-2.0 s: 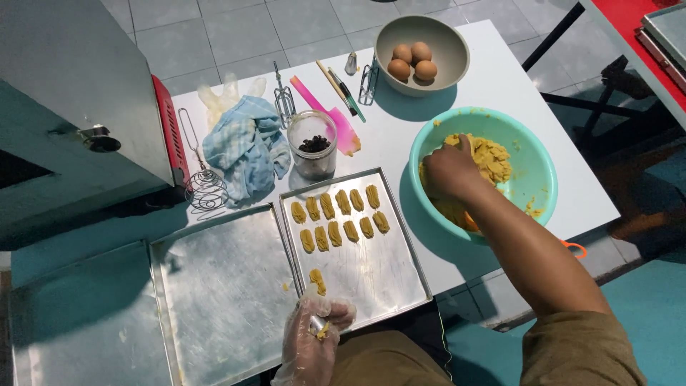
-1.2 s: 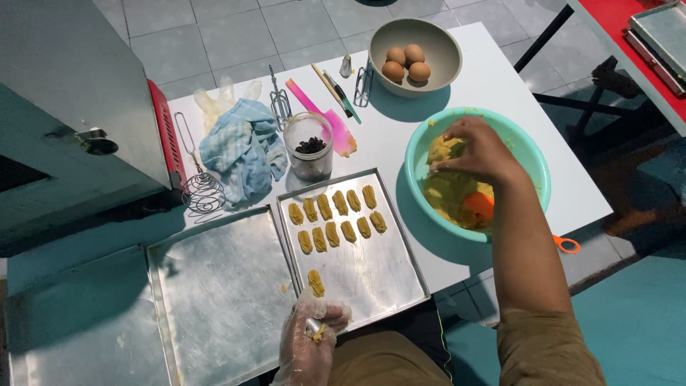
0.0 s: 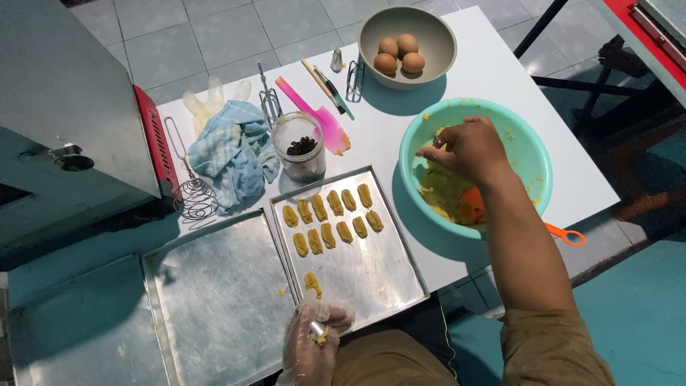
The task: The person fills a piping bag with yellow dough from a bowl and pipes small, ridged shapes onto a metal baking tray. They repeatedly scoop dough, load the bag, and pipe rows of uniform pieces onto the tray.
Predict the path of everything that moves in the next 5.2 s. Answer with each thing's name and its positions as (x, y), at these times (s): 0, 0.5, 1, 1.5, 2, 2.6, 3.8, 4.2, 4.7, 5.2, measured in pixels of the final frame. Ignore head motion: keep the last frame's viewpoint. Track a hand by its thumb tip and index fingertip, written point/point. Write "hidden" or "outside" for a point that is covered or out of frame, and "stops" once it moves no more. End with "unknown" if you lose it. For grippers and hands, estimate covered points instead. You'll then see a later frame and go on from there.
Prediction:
metal piping nozzle: (318, 330) (319, 332) (316, 332) (315, 331) (317, 330) (310, 325) (320, 303) (288, 314) (238, 332) (268, 324)
small lump of yellow dough: hidden hidden hidden hidden hidden (464, 142) (317, 324) (303, 353) (256, 347) (308, 327)
left hand: (331, 322)/(333, 316) (338, 326)/(333, 315) (331, 326)/(333, 318) (330, 329)/(331, 318) (326, 331)/(332, 317) (293, 306)/(315, 310) (308, 304)/(343, 290) (287, 319)/(316, 322) (214, 333)/(235, 314) (284, 305)/(296, 284)
right hand: (418, 154)/(442, 152) (417, 178)/(425, 162) (422, 140)/(452, 152) (425, 163)/(441, 158) (420, 184)/(427, 165) (442, 137)/(449, 124) (314, 371)/(312, 352) outside/(321, 382) (317, 312)/(309, 297) (318, 316)/(305, 292)

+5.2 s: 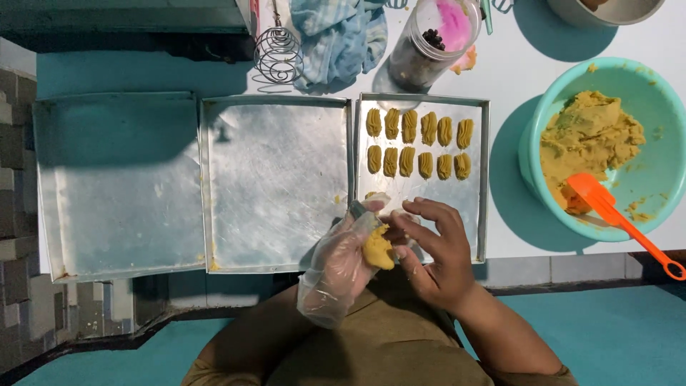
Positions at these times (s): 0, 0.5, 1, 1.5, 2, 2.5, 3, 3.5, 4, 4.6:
metal piping nozzle: (326, 226) (352, 229) (374, 231) hidden hidden hidden (381, 237) (376, 218) (367, 220) (369, 215)
small lump of yellow dough: (377, 249) (373, 258) (372, 259) (377, 265) (377, 257) (377, 264) (380, 265) (389, 261) (379, 239) (404, 232)
left hand: (361, 217)/(375, 200) (370, 219)/(380, 204) (363, 208)/(379, 217) (369, 221)/(377, 223) (378, 208)/(390, 214) (370, 233)/(374, 239) (370, 213)/(385, 226) (389, 221)/(396, 232) (350, 205)/(385, 210) (381, 225)/(390, 200)
right hand: (401, 244)/(395, 215) (390, 273)/(373, 227) (392, 240)/(395, 229) (380, 248)/(384, 237) (378, 268)/(382, 235) (379, 260)/(385, 244) (386, 251)/(390, 240) (395, 240)/(397, 235) (404, 250)/(403, 225) (411, 245)/(407, 214)

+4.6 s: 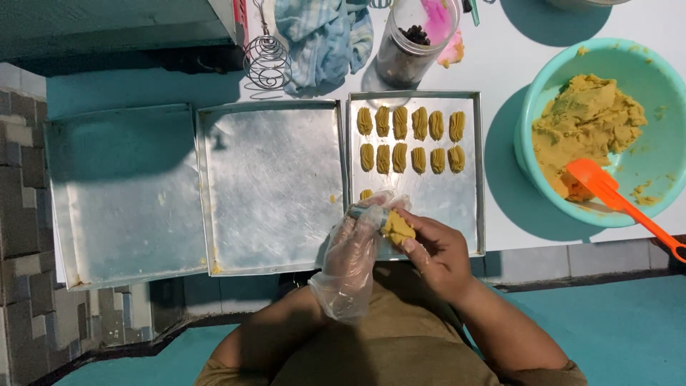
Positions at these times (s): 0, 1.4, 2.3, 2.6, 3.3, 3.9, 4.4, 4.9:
metal piping nozzle: (361, 212) (379, 221) (294, 225) (305, 224) (293, 220) (298, 224) (306, 228) (392, 235)
small lump of yellow dough: (398, 227) (390, 253) (309, 246) (318, 243) (307, 239) (311, 244) (318, 247) (394, 256)
left hand: (373, 221)/(382, 197) (389, 248)/(388, 240) (281, 215)/(291, 206) (334, 229)/(310, 202) (277, 212)/(294, 202) (285, 220)/(298, 207) (288, 219)/(305, 213) (384, 210)/(400, 225)
right hand: (406, 240)/(401, 210) (394, 255)/(401, 235) (409, 214)/(404, 191) (405, 225)/(400, 214) (386, 242)/(379, 219) (382, 244)/(375, 224) (384, 241)/(378, 224) (404, 254)/(410, 238)

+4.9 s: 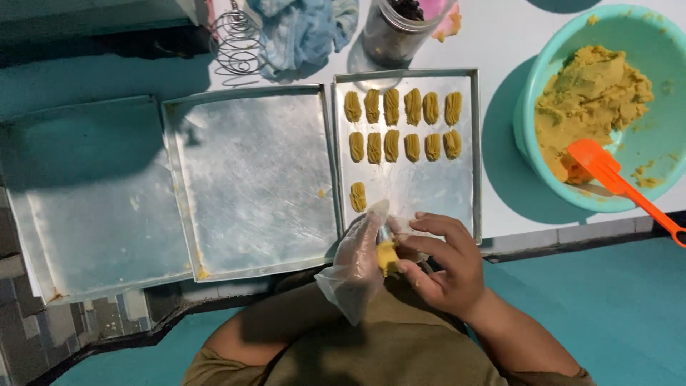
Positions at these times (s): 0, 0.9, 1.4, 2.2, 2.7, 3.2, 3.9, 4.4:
metal piping nozzle: (384, 233) (305, 219) (344, 230) (393, 231) (393, 223) (386, 216) (389, 220) (388, 223)
small lump of yellow dough: (387, 257) (320, 239) (354, 252) (402, 261) (403, 262) (399, 254) (404, 257) (403, 259)
left hand: (375, 207)/(391, 221) (349, 219)/(326, 204) (327, 213)/(348, 215) (412, 225)/(410, 227) (408, 222)/(416, 225) (398, 247)/(387, 220) (374, 235)/(366, 215) (356, 235)/(350, 220)
right hand: (397, 259)/(403, 241) (405, 250)/(411, 250) (409, 252)/(414, 251) (405, 245)/(415, 233) (402, 259)/(412, 219) (400, 244)/(399, 205) (407, 240)/(419, 209) (413, 235)/(424, 215)

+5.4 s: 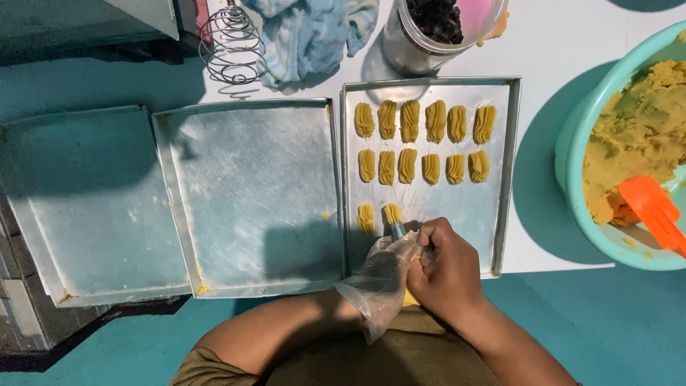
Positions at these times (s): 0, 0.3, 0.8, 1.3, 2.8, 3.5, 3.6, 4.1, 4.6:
small lump of yellow dough: (411, 286) (406, 280) (406, 278) (406, 273) (408, 276) (408, 269) stops
left hand: (366, 241)/(360, 227) (368, 242)/(362, 229) (371, 243)/(365, 232) (374, 243)/(368, 233) (374, 240)/(368, 236) (376, 243)/(371, 241) stops
right hand: (419, 261)/(425, 248) (412, 262)/(418, 241) (404, 259)/(419, 241) (412, 288)/(413, 243) (406, 256)/(427, 258) (409, 273)/(407, 251) (412, 275)/(403, 251) (405, 301)/(404, 248) (398, 269)/(406, 247)

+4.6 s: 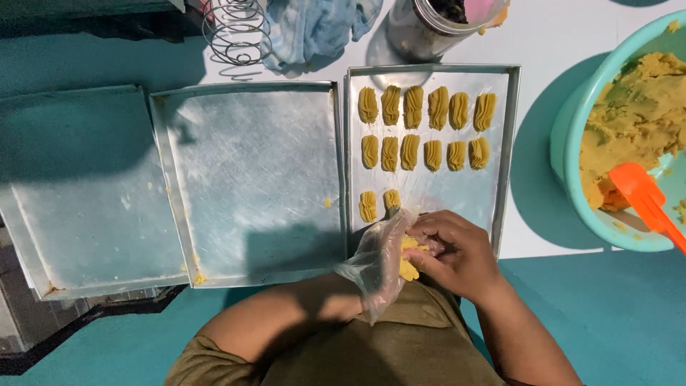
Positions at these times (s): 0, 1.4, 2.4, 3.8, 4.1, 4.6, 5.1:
left hand: (372, 234)/(369, 235) (409, 224)/(410, 227) (395, 228)/(413, 232) (406, 208)/(411, 222) (404, 219)/(407, 231) (405, 219)/(408, 229) (404, 219)/(401, 230)
right hand: (404, 253)/(412, 231) (416, 241)/(425, 255) (411, 259)/(430, 259) (420, 250)/(422, 243) (418, 250)/(417, 237) (414, 248)/(415, 242) (411, 256)/(410, 238)

